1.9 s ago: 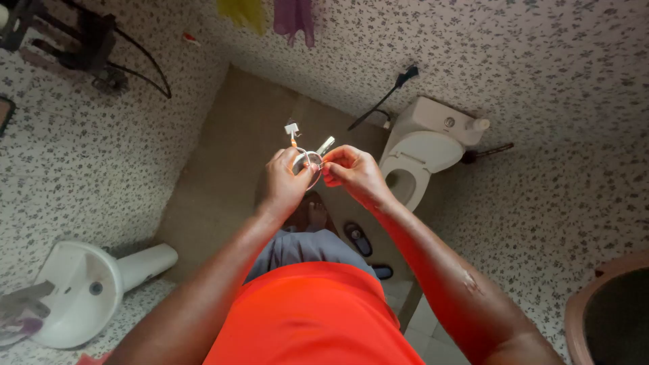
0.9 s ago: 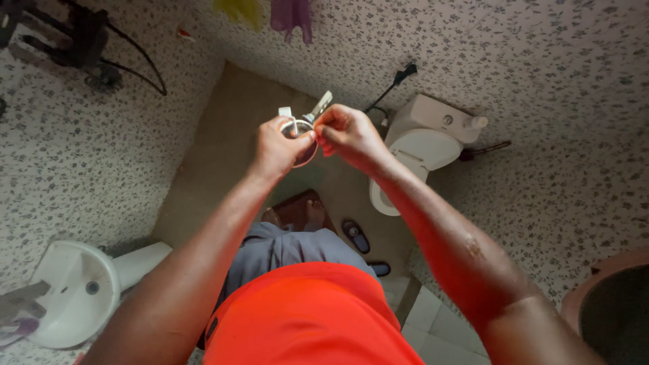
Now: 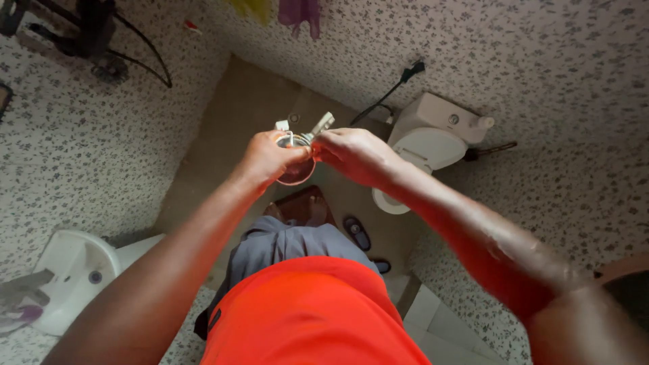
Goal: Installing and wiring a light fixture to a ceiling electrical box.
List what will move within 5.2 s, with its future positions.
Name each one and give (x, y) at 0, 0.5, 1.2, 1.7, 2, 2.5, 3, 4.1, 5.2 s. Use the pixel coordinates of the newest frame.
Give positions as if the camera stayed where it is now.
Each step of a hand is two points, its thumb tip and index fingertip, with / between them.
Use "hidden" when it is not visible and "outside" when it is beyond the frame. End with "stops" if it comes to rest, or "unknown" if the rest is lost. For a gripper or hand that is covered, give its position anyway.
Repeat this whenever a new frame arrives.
round recessed light with orange clips and white driver: (295, 161) (282, 169) (300, 177) (311, 176) (305, 175) (304, 150) (307, 154) (306, 154) (300, 133)
black-handled combination pliers: (318, 130) (307, 141) (330, 151) (337, 149) (328, 147) (304, 114) (303, 119) (299, 118) (288, 102)
left hand: (308, 153)/(303, 147) (296, 162)/(291, 155) (313, 178)/(309, 168) (327, 173)/(320, 163) (321, 170)/(315, 162) (299, 141)/(307, 133) (302, 148)/(307, 140) (301, 145)/(304, 136) (290, 131)/(295, 116)
right hand: (319, 157)/(320, 150) (344, 150)/(342, 143) (325, 176)/(323, 182) (338, 173)/(342, 180) (363, 148)/(356, 155) (323, 146)/(318, 148) (321, 151)/(323, 134) (323, 138)/(322, 130) (294, 169)/(325, 107)

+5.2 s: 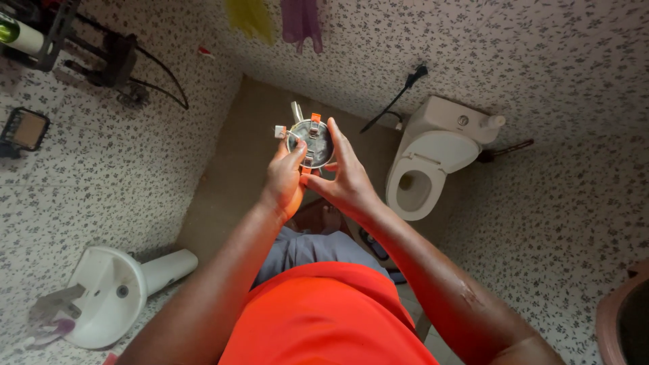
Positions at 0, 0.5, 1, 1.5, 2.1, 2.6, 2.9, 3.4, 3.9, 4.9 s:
round recessed light with orange clips and white driver: (310, 144) (320, 154) (329, 151) (324, 152) (327, 190) (327, 197) (329, 194) (331, 205) (318, 192) (331, 140)
black-handled combination pliers: (298, 115) (323, 119) (346, 124) (366, 151) (357, 155) (362, 153) (363, 158) (358, 155) (369, 133) (382, 102)
left hand: (300, 142)/(306, 128) (308, 149)/(318, 142) (316, 153)/(326, 142) (315, 160)/(317, 147) (321, 179)/(336, 169) (319, 187)/(335, 177) (326, 186)/(340, 175) (335, 200)/(342, 194) (315, 177)/(313, 171) (311, 133)/(314, 131)
right hand: (305, 179)/(333, 118) (352, 144)/(339, 143) (351, 145)/(341, 144) (369, 146)/(363, 143) (347, 151)/(343, 143) (357, 151)/(349, 140) (352, 165)/(346, 157) (344, 166)/(341, 165) (344, 151)/(350, 140) (355, 124)/(358, 112)

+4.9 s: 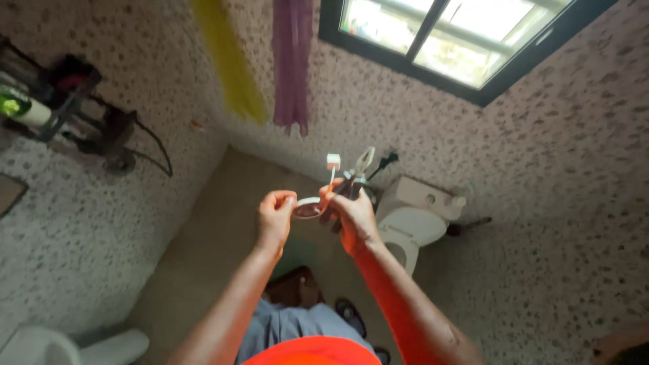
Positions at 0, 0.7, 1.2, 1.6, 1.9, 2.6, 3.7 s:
round recessed light with orange clips and white driver: (308, 208) (318, 215) (333, 203) (329, 207) (351, 197) (372, 173) (425, 151)
black-handled combination pliers: (354, 177) (347, 177) (322, 192) (308, 194) (308, 201) (331, 186) (320, 196)
left hand: (290, 199)/(293, 198) (306, 190)/(309, 186) (327, 201)/(322, 197) (312, 195)/(317, 187) (311, 204)/(314, 193) (337, 188)/(339, 182) (323, 193)/(323, 192)
right hand: (330, 195)/(333, 185) (328, 200)/(332, 187) (320, 219)/(328, 198) (341, 190)/(336, 191) (349, 189)/(346, 189) (381, 170)/(384, 171) (436, 142)/(443, 139)

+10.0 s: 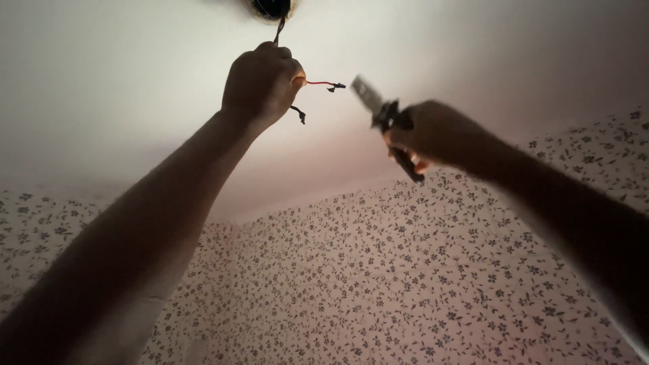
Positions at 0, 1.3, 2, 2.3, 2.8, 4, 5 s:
black-handled combination pliers: (384, 118) (359, 127) (358, 126) (354, 115) (368, 81) (362, 126) (366, 119)
left hand: (299, 78)/(293, 83) (296, 78)/(292, 84) (294, 82)/(291, 89) (293, 80)/(288, 86) (287, 77)/(291, 81) (288, 87)/(287, 84) (294, 89)/(294, 92)
right hand: (389, 140)/(393, 144) (361, 147)/(369, 155) (361, 144)/(377, 158) (358, 133)/(372, 141) (368, 85)/(376, 107) (366, 141)/(363, 150) (365, 122)/(357, 138)

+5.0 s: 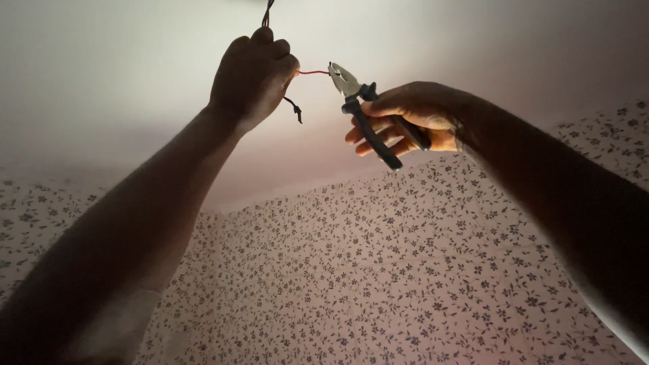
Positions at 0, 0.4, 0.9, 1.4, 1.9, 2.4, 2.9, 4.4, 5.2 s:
black-handled combination pliers: (362, 103) (358, 106) (361, 123) (368, 105) (376, 124) (427, 211) (403, 116) (287, 31) (282, 34)
red and black electrical wires: (300, 73) (299, 78) (295, 75) (291, 74) (284, 77) (261, 75) (235, 68) (247, 73) (243, 70)
left hand: (288, 70)/(288, 74) (288, 76)/(286, 78) (283, 72)/(281, 77) (280, 72)/(278, 77) (275, 76)/(273, 79) (253, 74)/(247, 79) (223, 71)/(222, 77) (229, 84)/(225, 90) (227, 83)/(221, 88)
right hand: (362, 106)/(353, 123) (360, 106)/(350, 127) (365, 132)/(369, 144) (370, 126)/(372, 130) (375, 142)/(373, 146) (423, 202)/(417, 216) (396, 133)/(408, 145) (312, 30)/(310, 6) (313, 36)/(309, 16)

